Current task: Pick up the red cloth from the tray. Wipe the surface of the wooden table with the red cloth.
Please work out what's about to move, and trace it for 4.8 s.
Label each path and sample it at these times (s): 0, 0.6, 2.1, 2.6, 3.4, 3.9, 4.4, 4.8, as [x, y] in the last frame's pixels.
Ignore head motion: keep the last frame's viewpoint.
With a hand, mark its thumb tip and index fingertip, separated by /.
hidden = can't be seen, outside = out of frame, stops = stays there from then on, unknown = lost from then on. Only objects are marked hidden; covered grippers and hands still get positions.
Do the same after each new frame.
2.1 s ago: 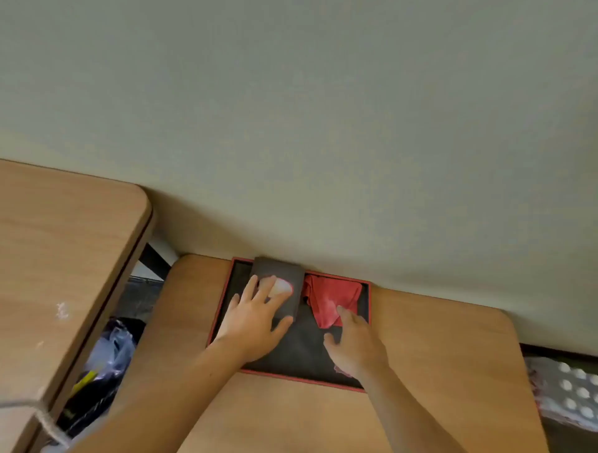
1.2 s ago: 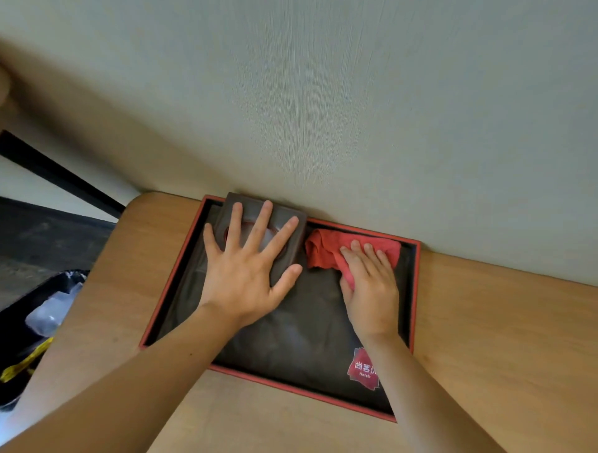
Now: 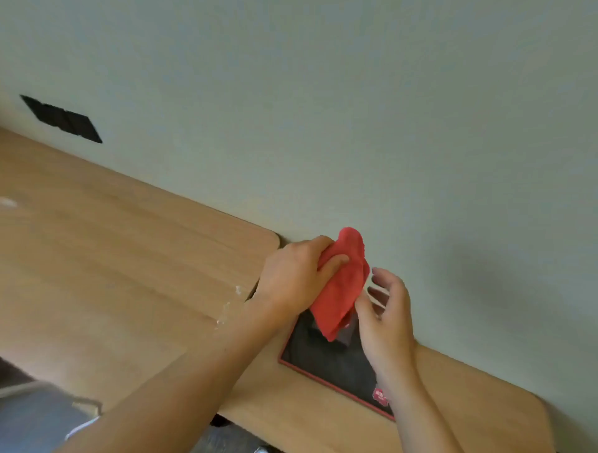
red cloth: [341, 282] [117, 333] [57, 174] [35, 201] [17, 189] outside outside outside
left hand: [347, 252]/[334, 252] [69, 318]/[88, 311] outside outside outside outside outside outside
right hand: [357, 286]/[364, 271] [105, 310]/[88, 309] [33, 177]/[66, 174] [4, 197]/[41, 196] outside/[11, 184] outside outside outside

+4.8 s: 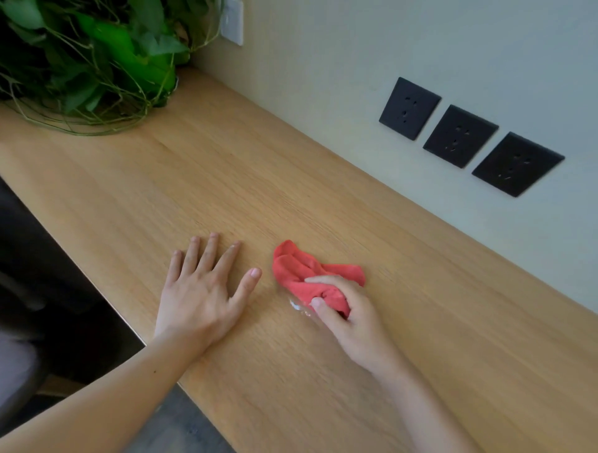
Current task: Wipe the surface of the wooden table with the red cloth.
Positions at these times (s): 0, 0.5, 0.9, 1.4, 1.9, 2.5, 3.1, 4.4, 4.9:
red cloth: [311, 277] [388, 257] [310, 282] [320, 252] [313, 222] [246, 276] [316, 368] [400, 247] [312, 340]
left hand: [256, 268]/[237, 239] [255, 266]/[237, 240] [252, 266]/[236, 239] [249, 264]/[236, 239] [244, 259]/[227, 232] [183, 244]/[182, 230] [167, 258]/[156, 232] [173, 252]/[156, 229] [190, 250]/[163, 229]
right hand: [312, 302]/[304, 285] [408, 244]/[382, 241] [272, 288]/[300, 258] [291, 252]/[318, 231] [308, 203]/[306, 207] [220, 293]/[224, 260] [291, 384]/[293, 346] [387, 235]/[396, 226] [275, 371]/[286, 318]

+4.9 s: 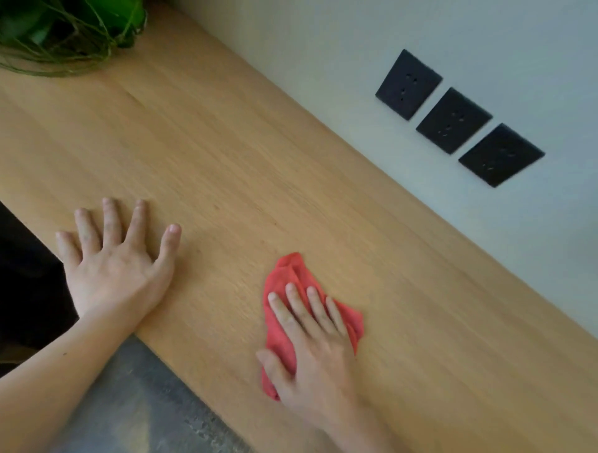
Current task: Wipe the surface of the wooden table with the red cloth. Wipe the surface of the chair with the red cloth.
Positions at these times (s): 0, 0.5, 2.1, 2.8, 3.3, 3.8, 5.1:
red cloth: [301, 318] [398, 250] outside outside outside outside outside
left hand: [176, 225]/[140, 198] [178, 228]/[143, 200] outside outside outside outside outside
right hand: [264, 347]/[275, 296] [384, 247]/[393, 232] [8, 236]/outside outside unknown

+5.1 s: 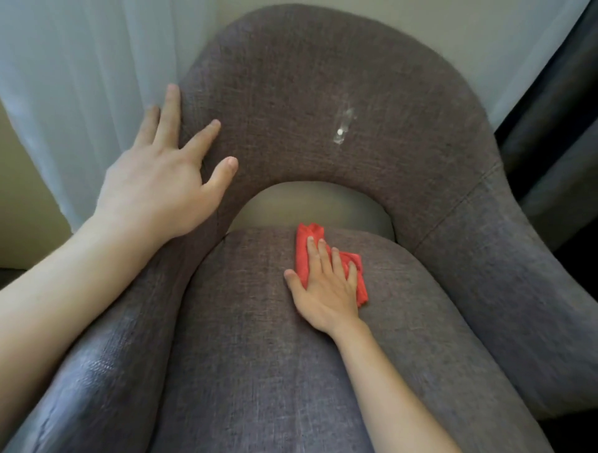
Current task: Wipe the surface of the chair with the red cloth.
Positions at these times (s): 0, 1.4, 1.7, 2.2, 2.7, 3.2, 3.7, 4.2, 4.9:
red cloth: [325, 263] [364, 245] [316, 240] [267, 263] [245, 338] [294, 258] [370, 235] [300, 295] [444, 229]
left hand: [231, 156]/[214, 116] [232, 160]/[213, 117] [238, 162]/[214, 115] [239, 163]/[211, 110] [238, 162]/[210, 98] [227, 157]/[209, 100] [230, 152]/[210, 97] [233, 150]/[210, 99] [248, 88]/[206, 32]
right hand: [289, 268]/[313, 235] [349, 250]/[358, 235] [298, 254]/[309, 227] [260, 289]/[258, 250] [253, 395]/[244, 324] [294, 280]/[298, 242] [365, 243]/[374, 228] [305, 325]/[297, 287] [478, 214]/[441, 197]

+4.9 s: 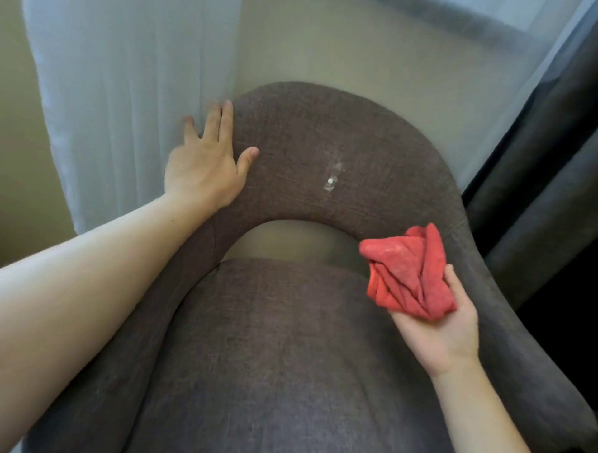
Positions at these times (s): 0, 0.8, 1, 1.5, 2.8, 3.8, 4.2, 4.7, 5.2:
red cloth: [411, 273] [362, 131] [352, 136] [334, 178] [351, 135] [398, 150] [358, 139] [330, 214] [379, 141]
left hand: [252, 144]/[224, 100] [266, 142]/[245, 101] [265, 144]/[245, 104] [267, 144]/[248, 101] [260, 176]/[249, 102] [255, 185]/[244, 111] [259, 177]/[248, 101] stops
right hand: [439, 262]/[410, 244] [345, 142]/[369, 123] [331, 151]/[359, 131] [315, 194]/[340, 176] [321, 150]/[352, 129] [391, 149]/[388, 148] [336, 121]/[350, 128] [306, 211]/[315, 218] [375, 125]/[383, 130]

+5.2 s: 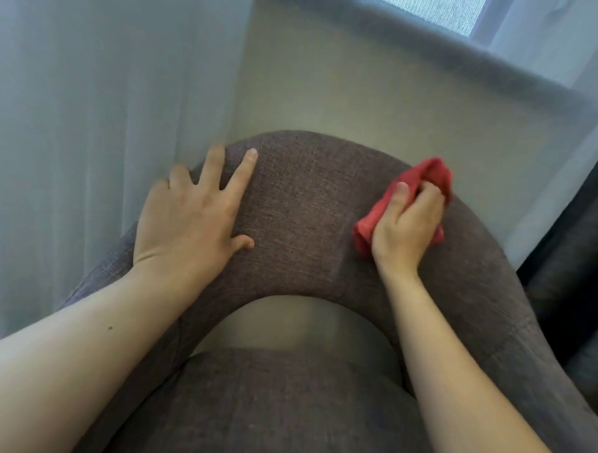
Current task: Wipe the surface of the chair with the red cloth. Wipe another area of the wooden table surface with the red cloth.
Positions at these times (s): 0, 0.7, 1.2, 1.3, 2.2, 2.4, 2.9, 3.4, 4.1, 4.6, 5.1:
red cloth: [406, 204] [346, 274] [383, 350] [418, 344] hidden hidden hidden hidden hidden hidden hidden
right hand: [403, 186]/[410, 190] [315, 294]/[332, 265] [406, 333]/[384, 294] [450, 321]/[414, 282] unknown

